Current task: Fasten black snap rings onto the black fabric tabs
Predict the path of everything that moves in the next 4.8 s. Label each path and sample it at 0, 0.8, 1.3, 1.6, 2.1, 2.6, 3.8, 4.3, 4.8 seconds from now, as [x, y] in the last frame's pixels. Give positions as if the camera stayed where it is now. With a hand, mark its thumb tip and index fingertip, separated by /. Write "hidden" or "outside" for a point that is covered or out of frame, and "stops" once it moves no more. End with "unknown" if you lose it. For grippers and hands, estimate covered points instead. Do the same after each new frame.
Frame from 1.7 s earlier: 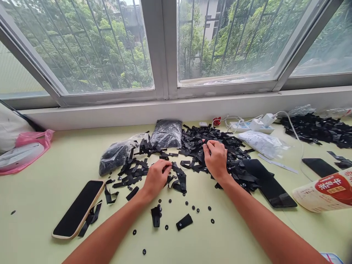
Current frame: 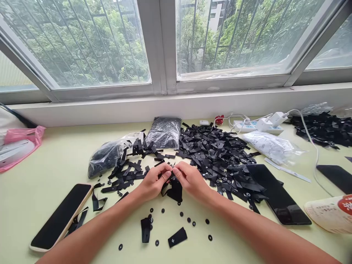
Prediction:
black fabric tab: hidden hidden hidden hidden [173, 163] [172, 171] stops
left hand: [172, 172]/[173, 177] [174, 176]/[171, 186] [163, 166]/[157, 174] [161, 164]/[160, 158] [171, 168]/[172, 170] [171, 172]/[171, 177] [171, 173]/[171, 179] [174, 177]/[172, 181] [175, 179]/[172, 182]
right hand: [175, 170]/[175, 176] [178, 169]/[179, 179] [193, 151]/[195, 145] [203, 145]/[202, 147] [176, 163]/[175, 165] [175, 170]/[172, 174] [175, 171]/[174, 176] [174, 171]/[178, 180] [174, 172]/[179, 181]

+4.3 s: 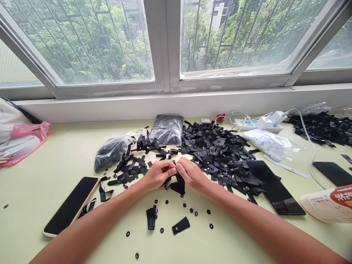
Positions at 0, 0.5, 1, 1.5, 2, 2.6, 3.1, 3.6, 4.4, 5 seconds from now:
black fabric tab: [175, 165] [175, 165] [175, 165] [175, 157] [178, 157] [174, 163] [171, 165] [175, 165] [176, 167] [176, 169]
left hand: [178, 169]/[175, 174] [179, 171]/[175, 175] [178, 174]/[173, 179] [175, 164]/[176, 163] [173, 164]/[175, 161] [172, 161]/[174, 160] [170, 159]/[171, 159] [176, 165]/[177, 163] [177, 167]/[177, 175] [177, 171]/[177, 181]
right hand: [178, 165]/[181, 173] [177, 165]/[182, 174] [177, 168]/[182, 176] [181, 161]/[180, 153] [180, 161]/[178, 164] [179, 162]/[179, 165] [174, 168]/[174, 167] [180, 164]/[178, 166] [178, 163]/[179, 168] [179, 165]/[180, 174]

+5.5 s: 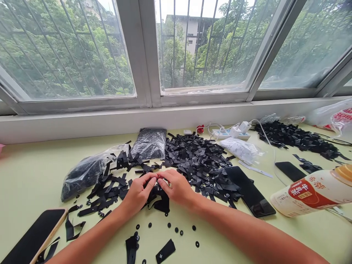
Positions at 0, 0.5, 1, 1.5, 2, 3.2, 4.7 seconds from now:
black fabric tab: hidden hidden [160, 171] [159, 177] [158, 175] [157, 180] [157, 182]
left hand: [157, 179]/[160, 180] [155, 181]/[155, 182] [160, 181]/[159, 171] [157, 178]/[154, 186] [156, 177]/[157, 180] [157, 182]/[157, 187] [159, 182]/[159, 187]
right hand: [161, 180]/[156, 175] [176, 167]/[176, 166] [163, 170]/[162, 169] [162, 172]/[162, 180] [160, 178]/[160, 181] [160, 182]/[157, 178] [161, 177]/[160, 180]

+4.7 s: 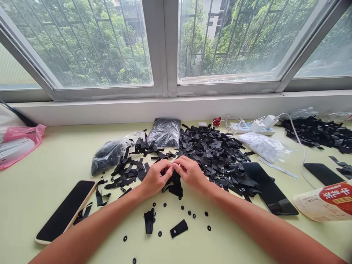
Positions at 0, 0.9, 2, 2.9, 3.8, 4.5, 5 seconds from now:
black fabric tab: [172, 168] [176, 166] [189, 145] hidden hidden hidden hidden
black fabric tab: hidden hidden hidden [173, 166] [172, 168] [181, 152] hidden
left hand: [174, 168]/[174, 172] [174, 171]/[172, 177] [169, 164]/[169, 157] [175, 168]/[173, 176] [171, 174]/[165, 181] [166, 167]/[168, 160] [173, 167]/[174, 168]
right hand: [176, 164]/[175, 166] [177, 163]/[180, 171] [192, 144]/[187, 144] [176, 164]/[173, 168] [176, 165]/[176, 169] [186, 151]/[183, 151] [175, 162]/[172, 163]

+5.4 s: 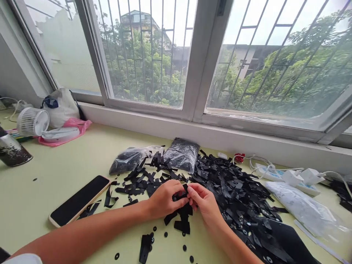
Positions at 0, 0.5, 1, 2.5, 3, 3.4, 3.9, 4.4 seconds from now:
left hand: [188, 200]/[185, 200] [185, 196]/[186, 189] [186, 192]/[187, 192] [186, 195]/[182, 202] [181, 194]/[175, 200] [184, 193]/[183, 191] [183, 189]/[184, 190] [170, 174]/[166, 161]
right hand: [189, 188]/[186, 188] [192, 185]/[190, 186] [194, 184]/[195, 183] [187, 192]/[183, 197] [188, 194]/[184, 183] [184, 194]/[182, 187] [191, 188]/[187, 188] [227, 174]/[226, 176]

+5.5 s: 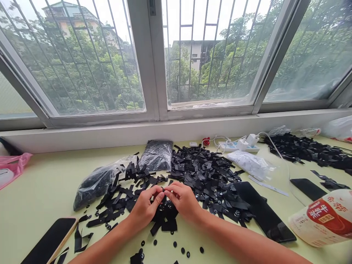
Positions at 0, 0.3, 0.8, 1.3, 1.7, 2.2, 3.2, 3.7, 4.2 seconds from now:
left hand: [164, 193]/[163, 200] [165, 194]/[163, 203] [166, 199]/[163, 206] [162, 197]/[159, 205] [163, 195]/[160, 203] [143, 180]/[136, 170] [163, 189]/[162, 197] [163, 192]/[162, 200] [162, 190]/[163, 195]
right hand: [165, 192]/[162, 192] [166, 193]/[165, 196] [170, 191]/[171, 199] [164, 197]/[160, 197] [166, 197]/[170, 199] [193, 166]/[186, 161] [166, 183]/[165, 181] [165, 188]/[161, 192] [165, 188]/[164, 194]

